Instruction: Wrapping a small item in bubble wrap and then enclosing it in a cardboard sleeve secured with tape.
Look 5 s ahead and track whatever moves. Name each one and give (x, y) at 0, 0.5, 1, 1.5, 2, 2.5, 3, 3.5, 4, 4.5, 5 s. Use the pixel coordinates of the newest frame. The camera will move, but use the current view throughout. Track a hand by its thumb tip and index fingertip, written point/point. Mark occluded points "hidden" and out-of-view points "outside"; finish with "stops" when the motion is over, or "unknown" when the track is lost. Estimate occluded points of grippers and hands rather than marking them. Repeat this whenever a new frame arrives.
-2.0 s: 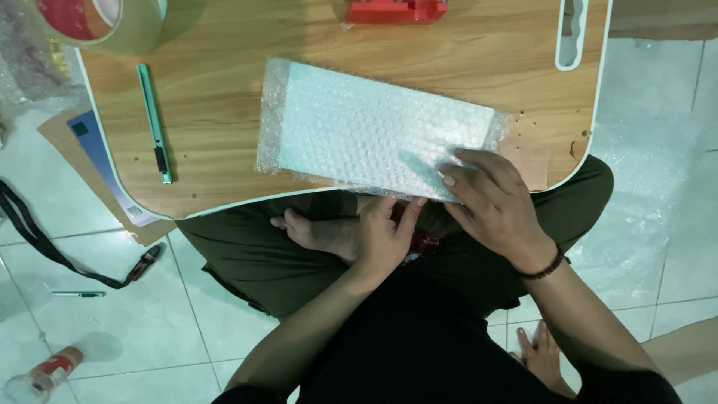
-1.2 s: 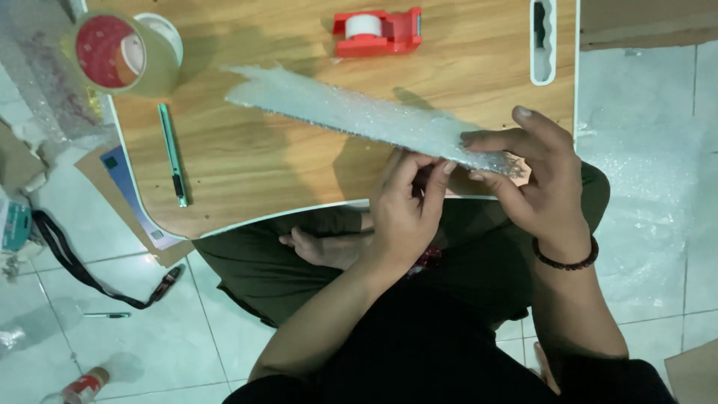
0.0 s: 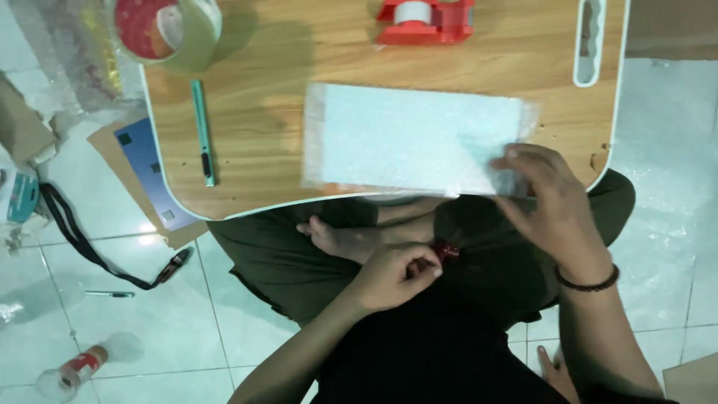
flat white item in bubble wrap: (417, 139) (414, 145) (414, 145) (414, 145) (421, 151) (418, 152) (418, 152) (425, 155) (422, 155) (425, 158) (426, 159)
small piece of clear tape: hidden hidden hidden (390, 238) (380, 224) (372, 219) hidden hidden hidden hidden hidden
small piece of clear tape: hidden hidden hidden hidden hidden hidden hidden (459, 206) (454, 201) (449, 195) (448, 193)
left hand: (433, 274)/(436, 269) (407, 258)/(407, 223) (392, 240)/(395, 248) (383, 251)/(383, 248) (376, 240)/(377, 237) (370, 230)/(370, 225) (390, 252)/(392, 250) (448, 193)/(466, 171) (444, 179)/(464, 156) (438, 177)/(458, 150) (436, 179)/(456, 151)
right hand: (500, 201)/(502, 160) (495, 265)/(411, 211) (444, 286)/(395, 228) (431, 166)/(425, 148) (387, 159)/(369, 112) (413, 147)/(411, 123) (468, 213)/(451, 205) (465, 212)/(457, 212) (456, 202)/(458, 181) (465, 201)/(459, 197) (464, 208)/(460, 204)

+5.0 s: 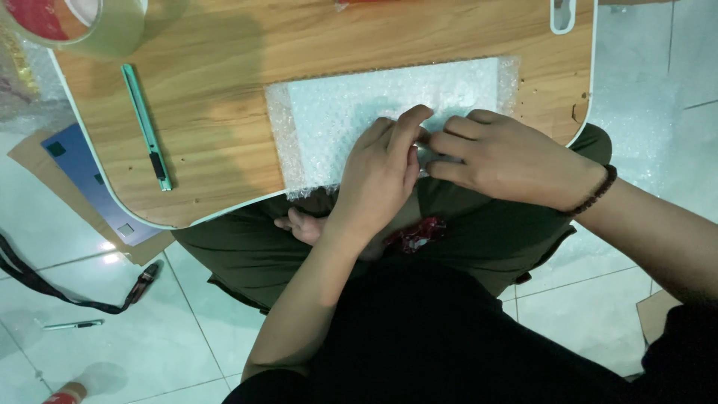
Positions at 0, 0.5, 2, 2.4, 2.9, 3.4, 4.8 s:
small piece of clear tape: (424, 158) (424, 157) (423, 161) (426, 168) (431, 177) (435, 186) (420, 212)
left hand: (410, 144)/(429, 107) (408, 143)/(426, 106) (407, 152)/(421, 107) (407, 153)/(420, 109) (405, 146)/(425, 108) (413, 147)/(426, 110) (421, 161)/(436, 117)
right hand: (444, 171)/(439, 168) (448, 176)/(438, 164) (458, 167)/(440, 156) (461, 174)/(453, 163) (446, 177)/(448, 171) (436, 193)/(447, 194) (427, 220)/(436, 218)

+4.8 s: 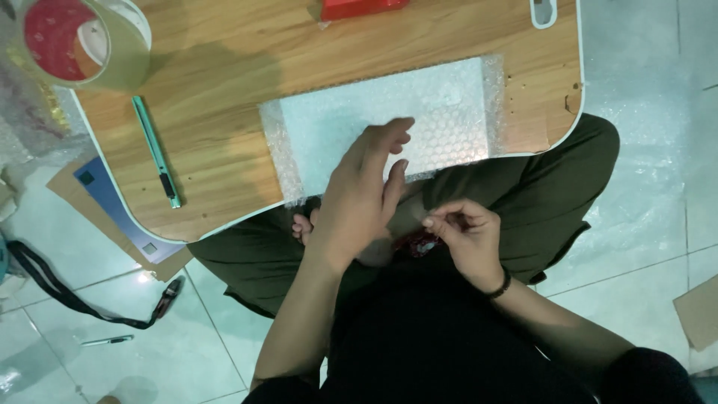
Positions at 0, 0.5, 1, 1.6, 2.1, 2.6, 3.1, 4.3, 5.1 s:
small piece of clear tape: (418, 212) (419, 189) (408, 205) (402, 223) (405, 265) hidden hidden hidden hidden
left hand: (403, 160)/(410, 117) (381, 175)/(362, 134) (378, 204)/(342, 151) (394, 227)/(362, 167) (400, 267)/(398, 236) (372, 253)/(345, 234) (333, 249)/(311, 235) (380, 256)/(368, 240) (386, 248)/(374, 229)
right hand: (425, 220)/(434, 217) (425, 196)/(424, 202) (410, 210)/(426, 217) (409, 230)/(402, 219) (404, 272)/(405, 268) (397, 212)/(391, 205) (385, 182)/(384, 164) (635, 22)/(650, 21) (578, 44)/(596, 44)

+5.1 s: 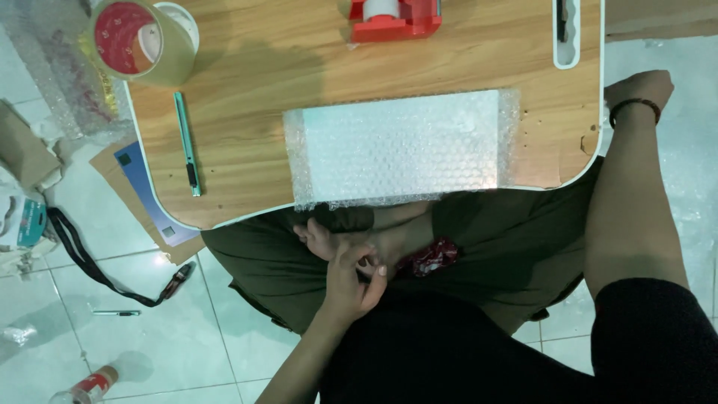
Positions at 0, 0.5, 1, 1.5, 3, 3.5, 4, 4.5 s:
flat white item in bubble wrap: (402, 148) (402, 148) (402, 148) (402, 148) (393, 163) (393, 165) (396, 171) (398, 174)
small piece of clear tape: hidden (360, 227) (344, 227) (341, 212) (337, 216) hidden hidden hidden
left hand: (382, 265)/(371, 246) (360, 252)/(358, 240) (343, 233)/(343, 234) (341, 223)/(346, 218) (346, 228)/(344, 224) (335, 208)/(327, 206) (319, 200)/(268, 195) (312, 196)/(306, 180)
right hand: (607, 91)/(625, 93) (638, 85)/(648, 71) unknown

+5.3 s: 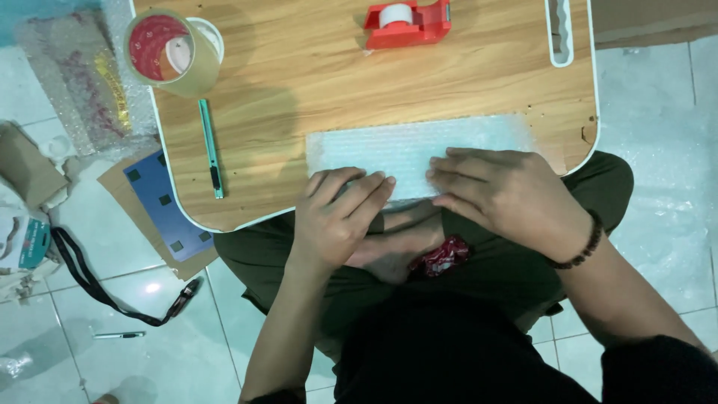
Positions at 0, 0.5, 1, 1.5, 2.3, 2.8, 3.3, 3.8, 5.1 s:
left hand: (388, 200)/(391, 178) (396, 200)/(403, 182) (382, 252)/(382, 234) (320, 295)/(290, 270) (310, 304)/(287, 279) (308, 299)/(269, 279) (289, 251)/(226, 254) stops
right hand: (441, 198)/(438, 177) (428, 200)/(431, 189) (454, 205)/(449, 172) (474, 198)/(474, 152) (377, 310)/(372, 298) (372, 296)/(379, 288) (394, 262)/(393, 264) (407, 267)/(415, 273) (386, 269)/(378, 272)

